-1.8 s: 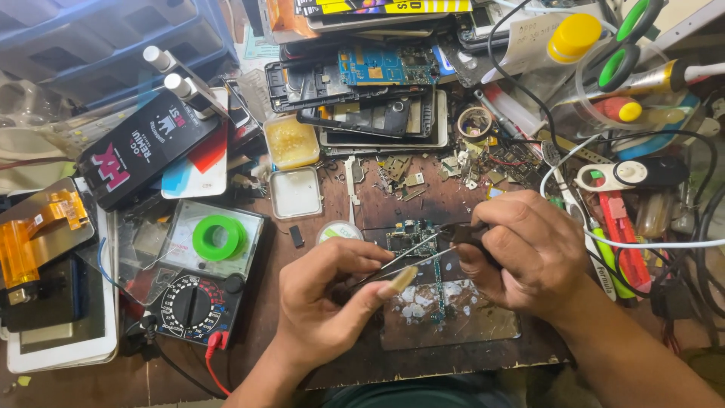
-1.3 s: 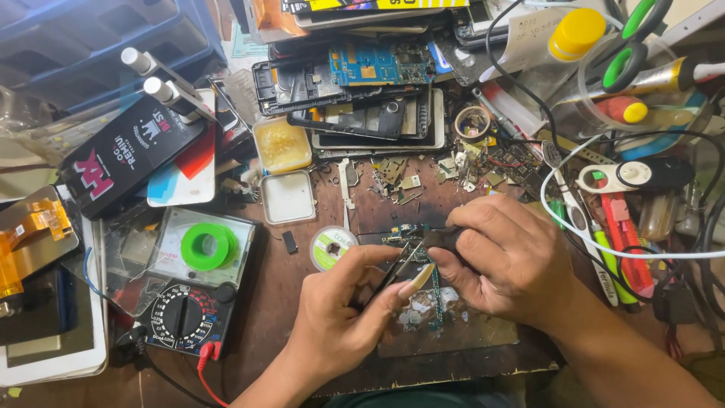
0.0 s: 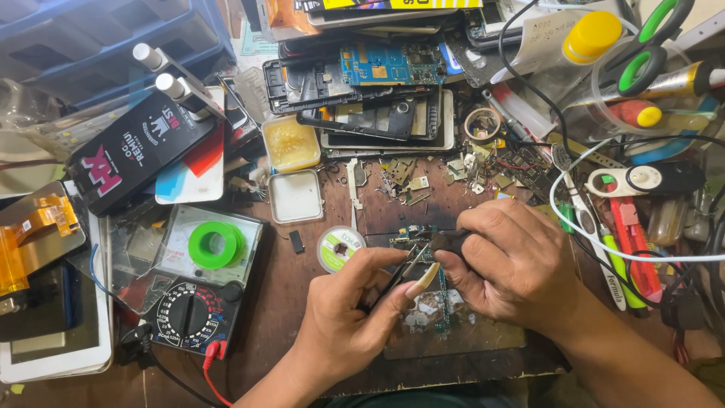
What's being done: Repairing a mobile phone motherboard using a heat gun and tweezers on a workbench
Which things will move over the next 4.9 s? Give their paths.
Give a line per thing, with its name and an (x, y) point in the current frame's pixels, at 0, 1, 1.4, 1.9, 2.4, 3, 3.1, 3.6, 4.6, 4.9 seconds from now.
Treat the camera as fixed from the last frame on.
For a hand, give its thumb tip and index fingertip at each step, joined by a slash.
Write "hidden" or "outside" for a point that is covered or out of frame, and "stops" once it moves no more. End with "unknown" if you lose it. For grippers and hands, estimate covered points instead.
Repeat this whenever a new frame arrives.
metal tweezers: (397, 278) (397, 279) (397, 279) (397, 279) (395, 271) (404, 264) (405, 264) (407, 264) (357, 256) (342, 262)
cutting pliers with dark red handles: (460, 241) (455, 245) (455, 245) (455, 245) (480, 228) (489, 218) (489, 218) (487, 219) (713, 299) (653, 214)
left hand: (414, 286)/(406, 265) (413, 290)/(403, 271) (412, 290)/(403, 272) (412, 290)/(403, 273) (397, 283)/(393, 256) (395, 262)/(401, 254) (398, 262)/(403, 257) (398, 264)/(405, 259) (341, 279)/(368, 266) (347, 278)/(355, 243)
right hand: (440, 252)/(477, 256) (440, 254)/(475, 262) (441, 256)/(475, 263) (440, 258)/(473, 263) (468, 238)/(494, 242) (479, 228)/(507, 241) (478, 228)/(506, 241) (477, 230)/(502, 239) (698, 311)/(715, 314) (633, 218)/(665, 246)

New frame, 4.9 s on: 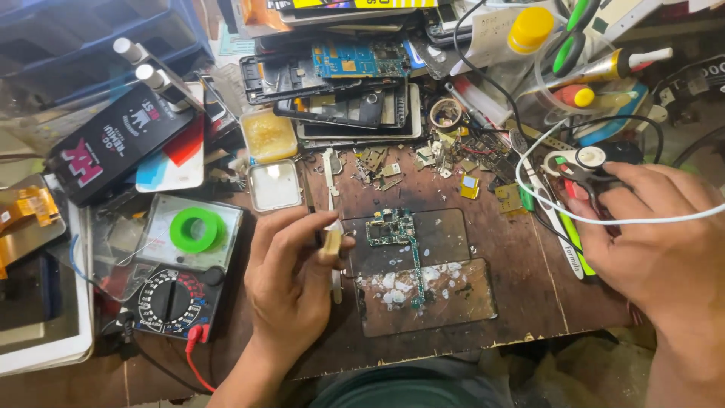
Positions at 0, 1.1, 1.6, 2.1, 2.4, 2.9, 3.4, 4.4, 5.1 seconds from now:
metal tweezers: (317, 235) (291, 261) (302, 264) (307, 266) (298, 259) (302, 250) (323, 254) (341, 245) (344, 245)
cutting pliers with dark red handles: (600, 188) (591, 171) stops
black heat gun with metal nozzle: hidden hidden hidden hidden hidden (601, 308) (581, 289) (521, 232) (522, 230)
left hand: (322, 248)/(329, 217) (304, 254)/(310, 224) (311, 250)/(330, 223) (319, 247)/(336, 224) (306, 255)/(334, 228) (325, 241)/(334, 228) (338, 244)/(356, 231) (353, 237)/(352, 235) (359, 237)/(356, 235)

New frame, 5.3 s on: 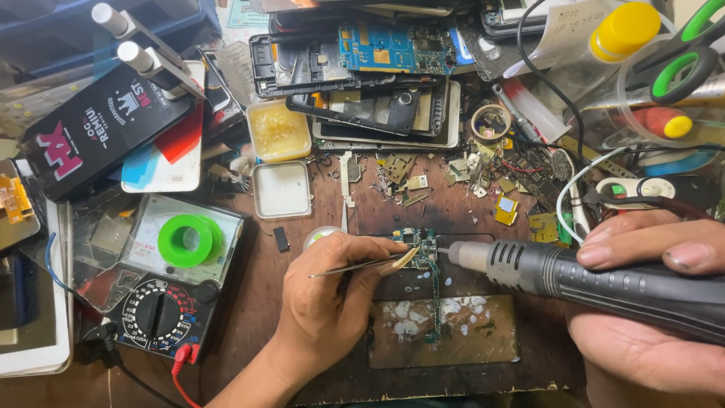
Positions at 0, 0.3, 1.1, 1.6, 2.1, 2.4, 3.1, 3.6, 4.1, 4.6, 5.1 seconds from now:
right hand: outside/(682, 256) outside/(685, 261) outside/(680, 264) outside/(677, 260) outside/(677, 263) outside/(676, 264) outside/(673, 268) stops

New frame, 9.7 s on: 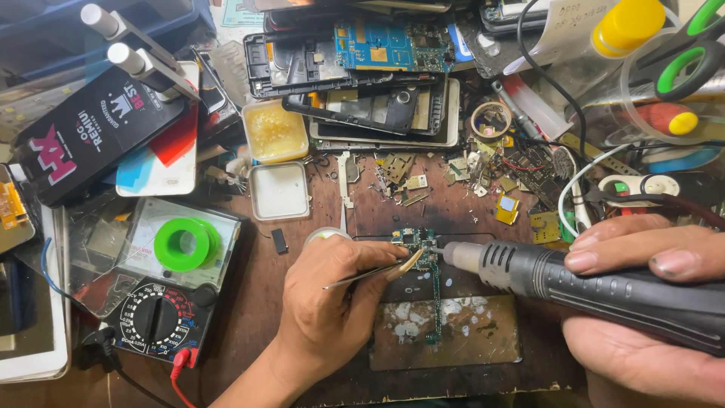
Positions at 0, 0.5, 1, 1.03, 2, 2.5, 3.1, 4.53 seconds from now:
metal tweezers: (370, 272) (371, 271) (371, 272) (371, 272) (351, 267) (360, 272) (363, 272) (368, 271)
left hand: (392, 266)/(396, 258) (393, 265)/(396, 257) (393, 265)/(397, 257) (394, 265)/(397, 257) (380, 261)/(374, 255) (391, 268)/(379, 260) (394, 267)/(383, 260) (399, 266)/(389, 259)
right hand: outside/(676, 267) outside/(673, 265) outside/(672, 264) outside/(672, 264) outside/(679, 267) outside/(680, 266) (653, 340)/(685, 264) (677, 322)/(672, 282)

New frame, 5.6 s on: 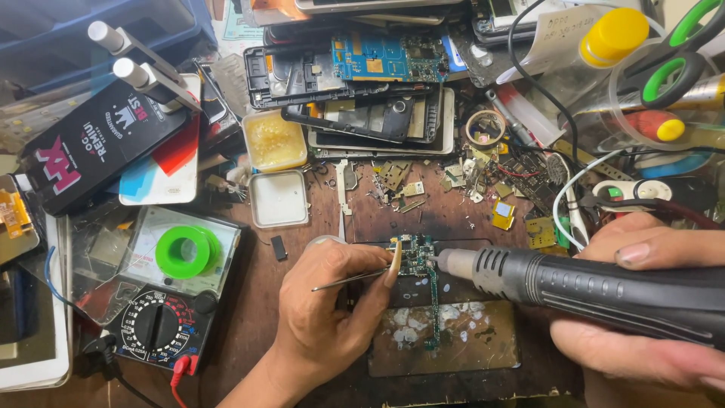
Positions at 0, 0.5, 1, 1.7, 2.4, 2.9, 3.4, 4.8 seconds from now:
right hand: outside/(661, 300) outside/(658, 312) (693, 287)/(699, 358) (720, 246)/(686, 350) (697, 282)/(707, 347) (716, 272)/outside (699, 279)/(697, 353) (673, 271)/(689, 357)

